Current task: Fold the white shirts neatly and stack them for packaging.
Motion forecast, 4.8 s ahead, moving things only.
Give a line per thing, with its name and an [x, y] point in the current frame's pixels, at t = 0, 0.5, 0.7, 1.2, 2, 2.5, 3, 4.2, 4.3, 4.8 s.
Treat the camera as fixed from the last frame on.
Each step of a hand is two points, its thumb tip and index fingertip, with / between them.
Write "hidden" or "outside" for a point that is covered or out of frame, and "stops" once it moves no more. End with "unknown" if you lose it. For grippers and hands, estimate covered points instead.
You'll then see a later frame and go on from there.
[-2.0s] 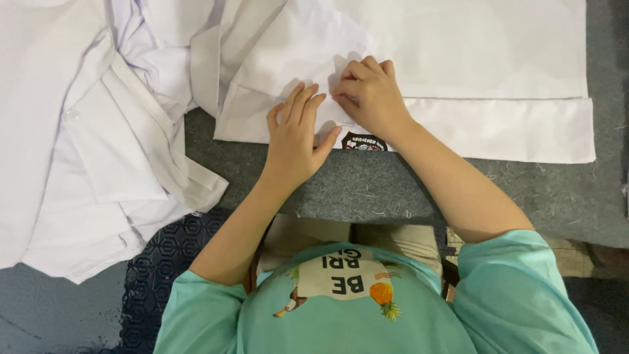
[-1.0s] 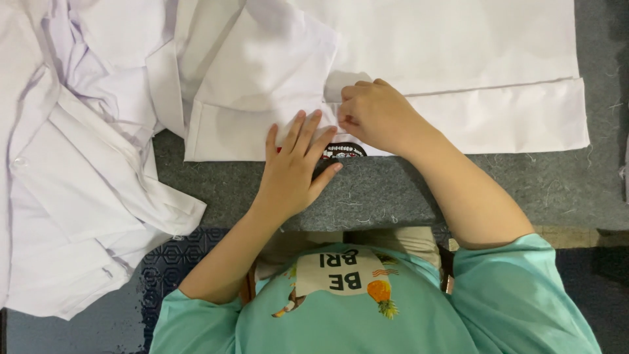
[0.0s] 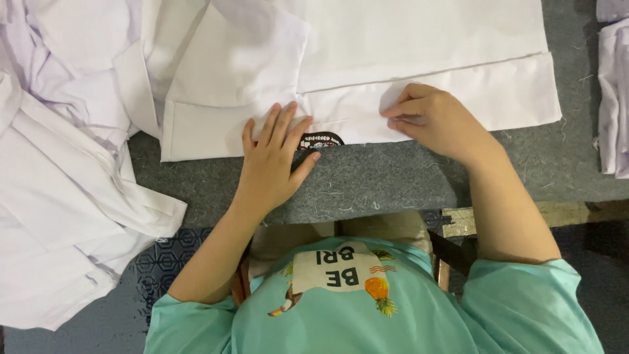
white shirt with black badge: [348, 49] [348, 49] [348, 49] [348, 49] [348, 49] [348, 49] [348, 49] [348, 49] [348, 49] [329, 52]
left hand: [320, 155]/[310, 120] [319, 156]/[309, 121] [319, 157]/[310, 123] [319, 157]/[311, 123] [315, 157]/[309, 122] [315, 157]/[309, 122] [315, 157]/[308, 123] [314, 158]/[309, 123] [306, 153]/[298, 117] [150, 131]/[128, 121]
right hand: [394, 129]/[388, 119] [371, 144]/[371, 144] [364, 152]/[367, 144] [448, 124]/[448, 125] [475, 127]/[470, 125] [486, 147]/[473, 144] [472, 138]/[469, 133] [600, 100]/[597, 86] [579, 93]/[586, 125] [529, 107]/[535, 112]

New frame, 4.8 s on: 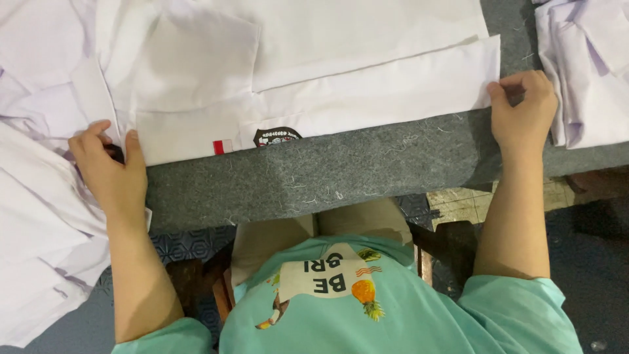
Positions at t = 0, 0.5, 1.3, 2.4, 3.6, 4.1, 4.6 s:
white shirt with black badge: [300, 47] [286, 45] [293, 41] [302, 41] [280, 33] [270, 33] [291, 31]
left hand: [130, 135]/[108, 125] [105, 126]/[106, 145] [122, 143]/[126, 150] [125, 133]/[130, 138] [130, 131]/[125, 129] [132, 137]/[128, 138] [127, 129]/[117, 128]
right hand: [495, 86]/[501, 89] [501, 79]/[504, 83] [517, 66]/[518, 71] [514, 63]/[521, 68] outside unknown

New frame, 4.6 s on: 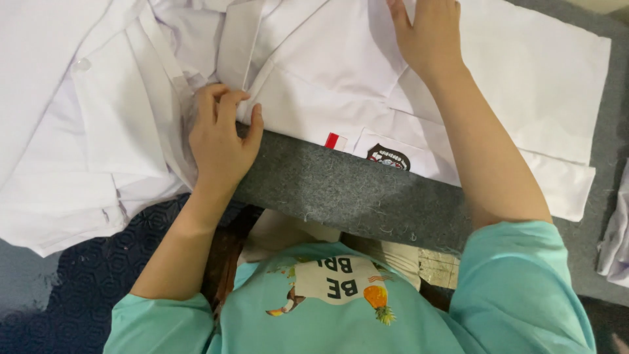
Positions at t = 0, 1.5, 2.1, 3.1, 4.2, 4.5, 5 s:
white shirt with black badge: [423, 77] [431, 72] [431, 72] [433, 74] [427, 96] stops
left hand: [256, 105]/[248, 99] [347, 97]/[330, 53] [280, 64]/[267, 28] [297, 30]/[277, 5] [222, 113]/[212, 124] [241, 134]/[223, 112] [395, 165]/[396, 121]
right hand: [402, 7]/outside [501, 154]/[516, 126] [590, 161]/[595, 154] [592, 149]/[604, 150] [583, 212]/[581, 236] [602, 215]/[603, 226] [410, 179]/[420, 142]

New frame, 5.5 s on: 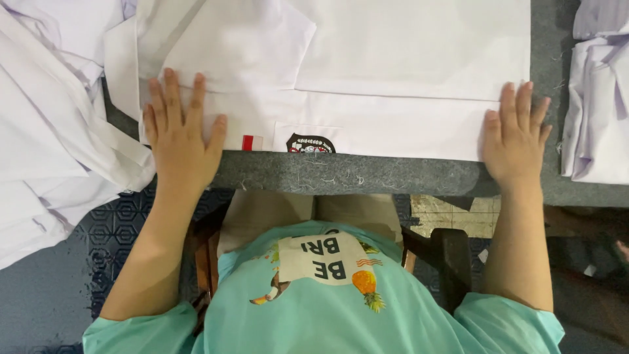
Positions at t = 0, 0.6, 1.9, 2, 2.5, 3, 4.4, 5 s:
white shirt with black badge: [336, 55] [336, 55] [341, 48] [342, 49] [339, 51] [334, 55] [315, 63] [331, 61]
left hand: [225, 117]/[197, 75] [174, 71]/[152, 61] [244, 103]/[231, 76] [217, 92]/[218, 78] [173, 101]/[165, 93] [112, 82]/[111, 80] [139, 70]/[193, 78] [219, 107]/[214, 69]
right hand: [495, 109]/[512, 81] [525, 108]/[530, 108] [265, 22]/outside [268, 25]/[278, 13] [280, 14]/[291, 20] [277, 24]/[284, 23] [258, 109]/[254, 100] [307, 95]/[319, 76]

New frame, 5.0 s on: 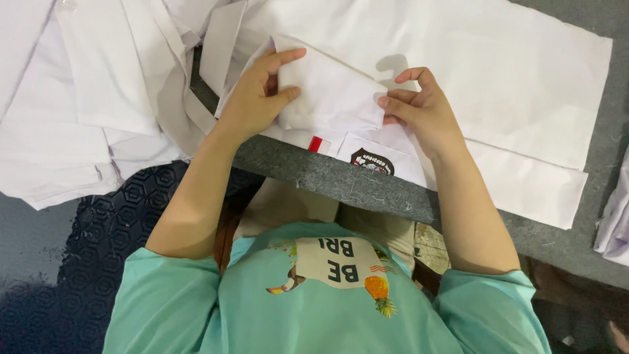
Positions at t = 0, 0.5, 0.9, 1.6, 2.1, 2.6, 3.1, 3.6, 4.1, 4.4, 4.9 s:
left hand: [295, 90]/[303, 53] [293, 93]/[286, 41] [289, 91]/[284, 38] [230, 51]/[235, 12] [332, 100]/[332, 68] [323, 97]/[313, 57] [369, 128]/[361, 85] [321, 100]/[307, 54] [256, 89]/[250, 71] [241, 88]/[233, 69] [239, 88]/[232, 67]
right hand: [382, 101]/[397, 86] [363, 122]/[360, 90] [361, 130]/[359, 88] [373, 109]/[379, 103] [358, 113]/[356, 83] [345, 129]/[346, 87] [374, 178]/[389, 129] [539, 194]/[562, 171] [581, 196]/[596, 185] [532, 166]/[534, 149] [573, 156]/[570, 155]

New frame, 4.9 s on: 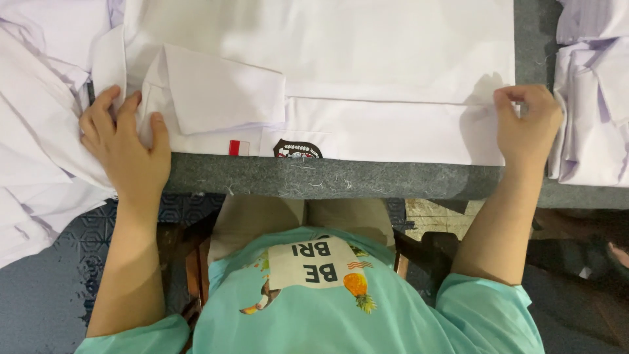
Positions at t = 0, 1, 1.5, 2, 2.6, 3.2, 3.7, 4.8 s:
left hand: [153, 115]/[140, 97] [156, 112]/[145, 93] [180, 110]/[161, 88] [241, 82]/[228, 63] [241, 81]/[229, 63] [239, 83]/[227, 65] [240, 85]/[227, 67] [163, 98]/[156, 69]
right hand: [501, 95]/[499, 95] [543, 94]/[531, 89] [566, 86]/[560, 94] [466, 62]/[466, 56] [549, 58]/[533, 52] [417, 98]/[414, 86] [505, 72]/[511, 75] [465, 122]/[485, 96]

